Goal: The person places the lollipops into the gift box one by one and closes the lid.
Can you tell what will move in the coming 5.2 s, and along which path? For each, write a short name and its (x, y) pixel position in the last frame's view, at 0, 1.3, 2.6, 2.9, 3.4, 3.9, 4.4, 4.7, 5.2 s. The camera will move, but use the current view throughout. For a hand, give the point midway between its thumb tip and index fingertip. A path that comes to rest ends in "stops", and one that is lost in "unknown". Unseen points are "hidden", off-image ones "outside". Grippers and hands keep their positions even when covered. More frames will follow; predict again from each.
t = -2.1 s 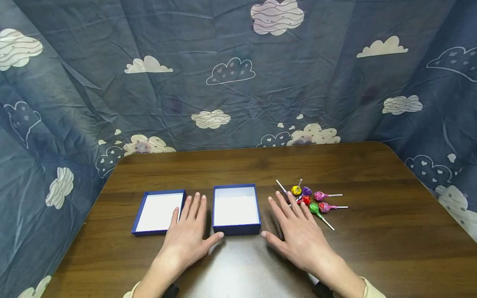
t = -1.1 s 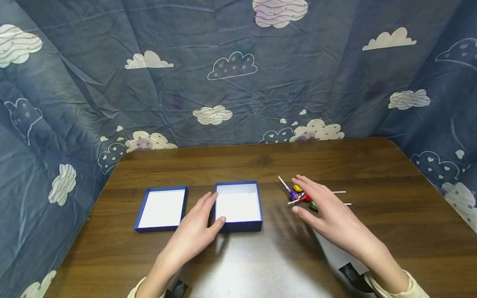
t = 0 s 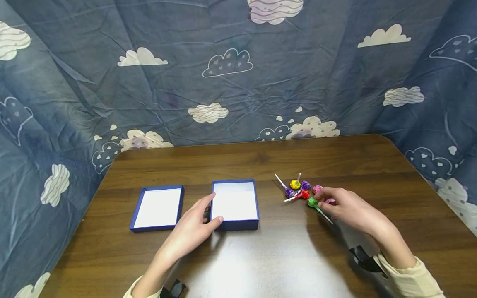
green lollipop: (312, 203) (310, 206) (292, 193) (280, 184) (268, 177) (244, 183) (228, 194) (223, 201) (221, 211)
right hand: (321, 203) (314, 208) (295, 193) (284, 186) (272, 179) (250, 183) (234, 194) (232, 202) (230, 213)

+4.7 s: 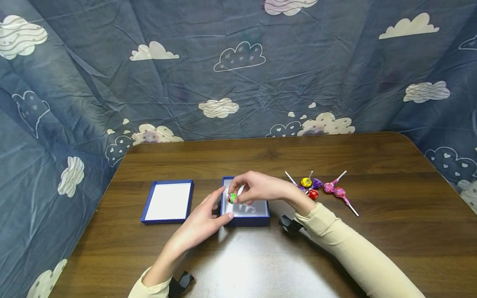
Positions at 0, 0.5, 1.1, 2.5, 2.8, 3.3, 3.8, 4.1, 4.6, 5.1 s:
green lollipop: (233, 198) (230, 208) hidden hidden hidden hidden hidden hidden hidden hidden
red lollipop: (313, 195) (313, 195) (313, 195) (313, 195) (313, 195) (313, 195) (313, 195) (314, 196) (312, 203) (306, 213)
right hand: (241, 199) (239, 210) (238, 215) (255, 190) (275, 183) (303, 187) (319, 191) (320, 192) (316, 204) (311, 212)

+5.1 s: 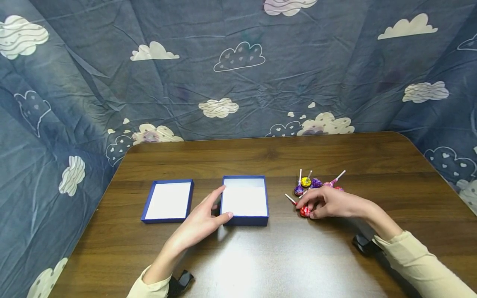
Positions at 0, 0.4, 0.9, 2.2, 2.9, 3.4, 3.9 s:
red lollipop: (305, 212) (298, 213) (296, 206) (258, 181) (235, 191) (230, 201) (227, 206)
right hand: (310, 212) (303, 215) (300, 208) (265, 182) (241, 192) (238, 202) (237, 207)

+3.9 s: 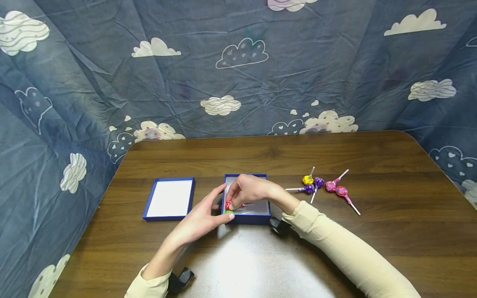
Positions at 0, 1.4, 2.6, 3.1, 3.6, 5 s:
purple lollipop: (309, 189) (309, 189) (309, 189) (309, 191) (307, 199) (294, 202)
right hand: (238, 206) (249, 190) (303, 182) (313, 186) (310, 198) (297, 203)

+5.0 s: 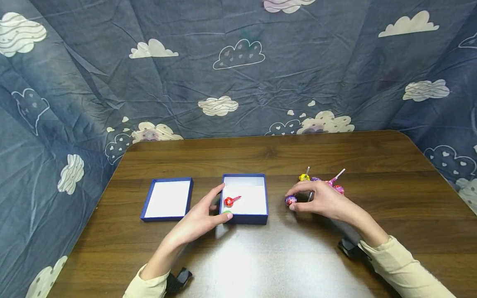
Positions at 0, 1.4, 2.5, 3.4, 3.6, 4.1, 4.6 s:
purple lollipop: (291, 200) (246, 179) (231, 190) (229, 196) stops
right hand: (294, 202) (249, 180) (235, 193) (240, 196) (240, 196) (240, 195) (240, 191)

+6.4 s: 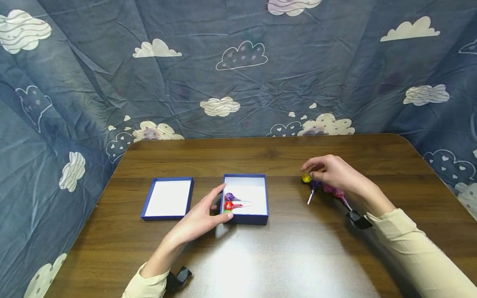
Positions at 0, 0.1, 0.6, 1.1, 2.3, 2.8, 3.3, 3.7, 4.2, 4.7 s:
yellow lollipop: (306, 177) (307, 176) (303, 178) (297, 178) (282, 175) (263, 174) (242, 180) (234, 185) (232, 187) (229, 188)
right hand: (312, 172) (313, 172) (308, 177) (301, 179) (287, 176) (269, 174) (248, 180) (239, 187) stops

